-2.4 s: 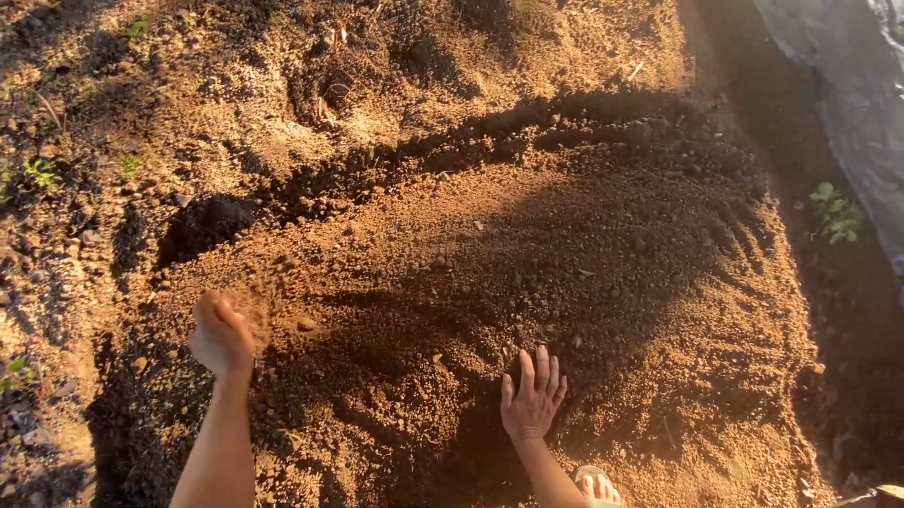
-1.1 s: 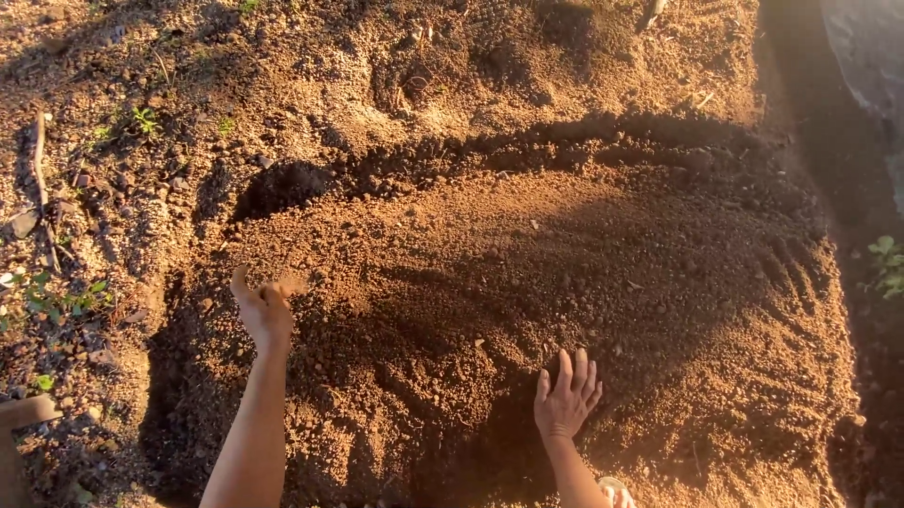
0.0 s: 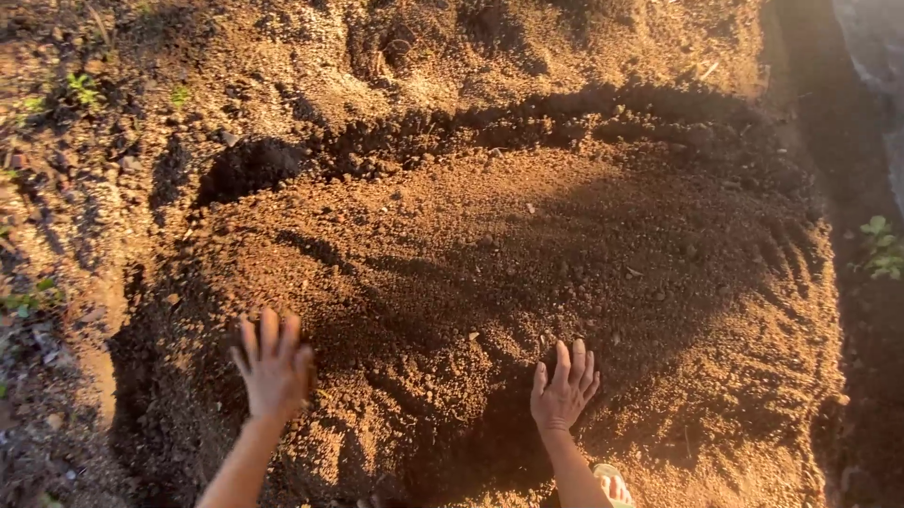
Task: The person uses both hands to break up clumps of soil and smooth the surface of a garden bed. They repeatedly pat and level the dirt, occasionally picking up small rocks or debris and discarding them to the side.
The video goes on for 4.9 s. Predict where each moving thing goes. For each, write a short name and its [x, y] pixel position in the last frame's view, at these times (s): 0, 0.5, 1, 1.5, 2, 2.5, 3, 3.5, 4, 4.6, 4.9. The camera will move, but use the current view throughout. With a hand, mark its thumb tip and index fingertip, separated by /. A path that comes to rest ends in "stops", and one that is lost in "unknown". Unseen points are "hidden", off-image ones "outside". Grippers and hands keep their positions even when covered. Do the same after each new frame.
left hand: [309, 346]/[289, 316] [309, 429]/[296, 395] [214, 461]/[182, 468] [287, 388]/[264, 353] [267, 364]/[239, 337] [338, 335]/[325, 304] [275, 244]/[232, 228] [424, 438]/[435, 400] [280, 458]/[251, 441] outside outside
right hand: [541, 366]/[560, 345] [544, 362]/[562, 343] [546, 363]/[566, 342] [547, 363]/[566, 342] [548, 364]/[567, 343] [547, 366]/[566, 346] [547, 365]/[566, 345] [545, 366]/[564, 346] outside outside outside

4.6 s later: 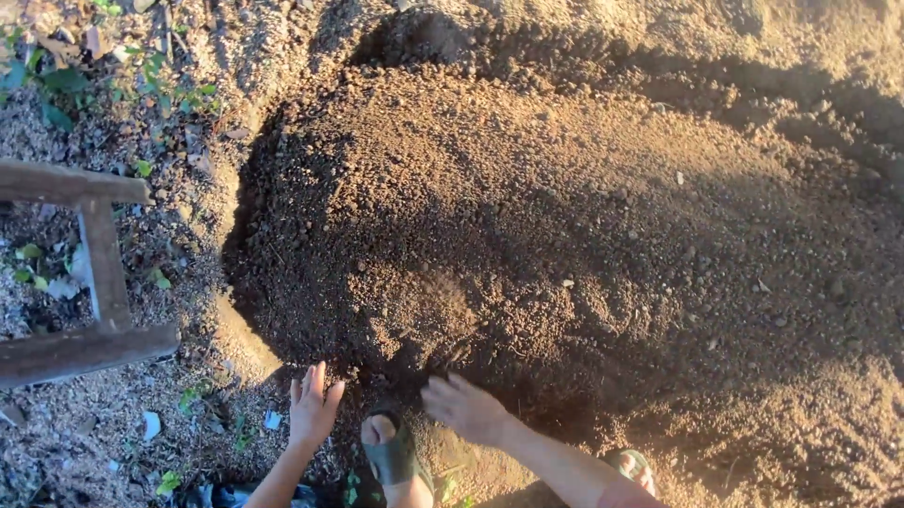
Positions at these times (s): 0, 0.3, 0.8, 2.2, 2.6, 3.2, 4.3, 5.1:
left hand: [338, 384]/[321, 364] [325, 389]/[307, 372] [329, 337]/[304, 328] [358, 243]/[351, 239] unknown
right hand: [454, 415]/[419, 405] [401, 417]/[376, 411] [392, 417]/[369, 396] [652, 342]/[680, 332] [550, 292]/[564, 271] [700, 287]/[726, 286] [668, 190]/[691, 166] [763, 315]/[783, 301]

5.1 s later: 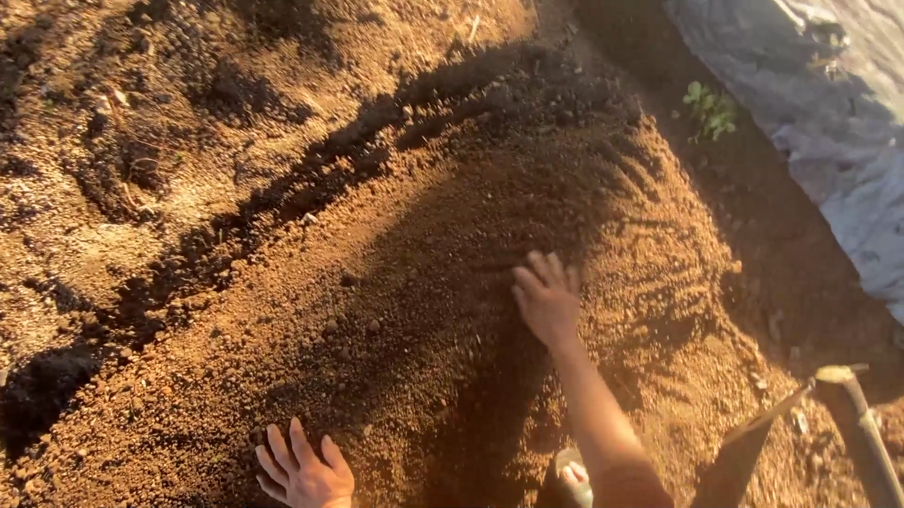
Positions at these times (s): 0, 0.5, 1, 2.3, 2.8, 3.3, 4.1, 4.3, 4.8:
left hand: [327, 437]/[294, 425] [325, 439]/[293, 425] [326, 439]/[293, 424] [369, 401]/[338, 386] outside/[338, 422] [466, 381]/[475, 337] [539, 345]/[465, 322] [534, 355]/[461, 330] [530, 358]/[459, 335]
right hand: [517, 288]/[516, 269] [515, 382]/[528, 360] [583, 418]/[599, 405] [365, 460]/[356, 415] [246, 499]/[199, 457] [530, 430]/[488, 406] [504, 171]/[494, 156] [506, 156]/[492, 151] [607, 107]/[610, 107]

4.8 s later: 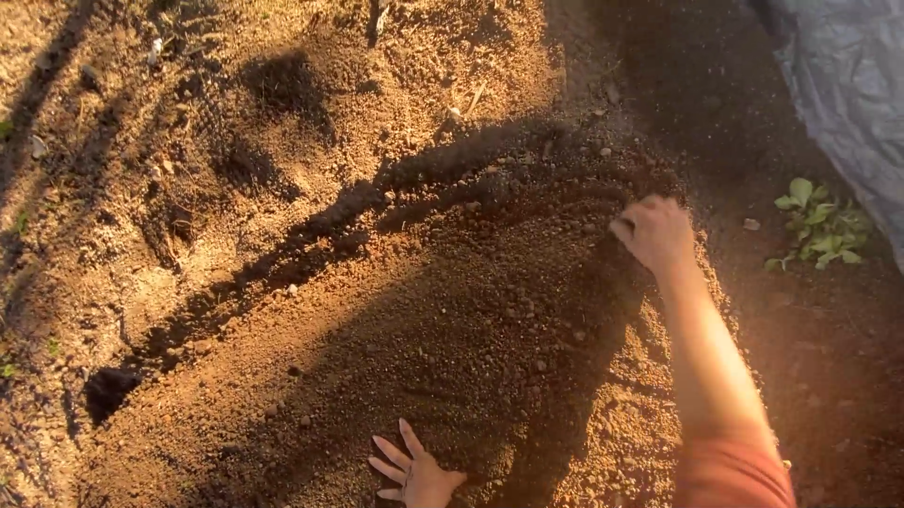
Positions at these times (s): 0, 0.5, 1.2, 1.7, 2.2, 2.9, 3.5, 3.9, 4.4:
left hand: [465, 474]/[399, 427] [461, 473]/[396, 422] [464, 469]/[398, 417] [418, 477]/[422, 451] [402, 499]/[412, 488] outside outside/[403, 497] [417, 480]/[424, 475] outside
right hand: [614, 219]/[625, 215] [697, 226]/[697, 224] [609, 303]/[605, 292] [478, 440]/[464, 420] [506, 339]/[506, 320] [521, 379]/[527, 354] [441, 424]/[437, 418] [452, 417]/[451, 415] [454, 406]/[444, 391]

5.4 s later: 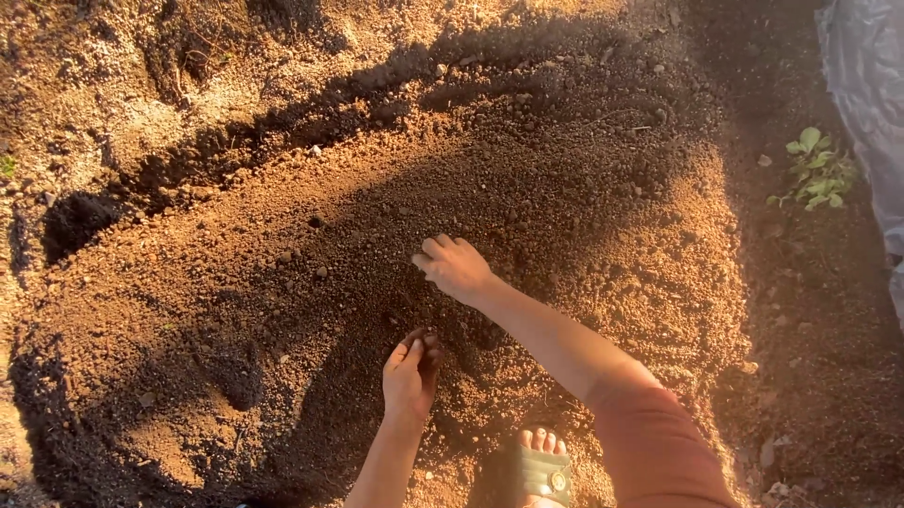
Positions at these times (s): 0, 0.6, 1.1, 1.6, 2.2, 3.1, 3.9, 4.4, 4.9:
small tan stone: hidden hidden hidden hidden hidden hidden hidden [512, 310] [506, 200]
handful of soil clods: hidden hidden hidden hidden [486, 296] [475, 327] [457, 339] hidden hidden
left hand: [416, 344]/[423, 330] [415, 324]/[423, 314] [431, 322]/[448, 338] [470, 336]/[467, 320] [456, 303]/[469, 297] [460, 312]/[474, 311] [448, 321]/[454, 308] [472, 331]/[472, 306] [454, 319]/[457, 315]
right hand: [425, 275]/[421, 258] [522, 288]/[533, 276] [522, 291]/[524, 274] [513, 264]/[515, 259] [491, 306]/[472, 277] [497, 317]/[498, 301] [506, 317]/[499, 304] [510, 326]/[513, 312] [548, 230]/[546, 221]

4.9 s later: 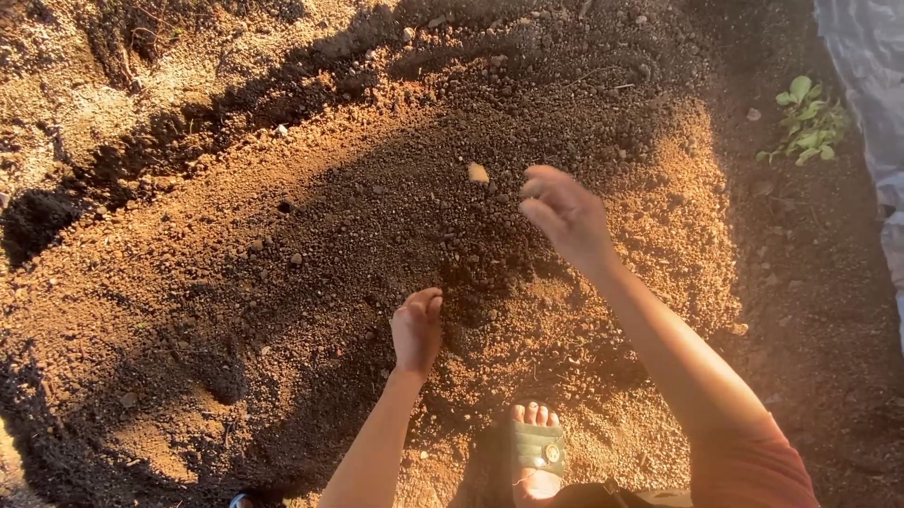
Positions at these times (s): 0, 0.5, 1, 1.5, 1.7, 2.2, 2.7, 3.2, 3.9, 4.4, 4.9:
left hand: [436, 300]/[440, 295] [419, 313]/[395, 286] [418, 325]/[392, 293] [416, 327]/[392, 292] [417, 327]/[392, 292] [416, 327]/[391, 293] [416, 329]/[392, 294] [417, 330]/[393, 295] [419, 330]/[394, 296] [418, 328]/[391, 293] [485, 397]/[488, 356]
right hand: [524, 201]/[521, 192] [438, 335]/[424, 306] [538, 188]/[548, 158] [517, 199]/[511, 178] [571, 172]/[579, 142] [600, 159]/[603, 142] [530, 149]/[531, 125] [474, 184]/[486, 149] [610, 211]/[618, 184] [647, 294]/[678, 274] [604, 288]/[624, 257]

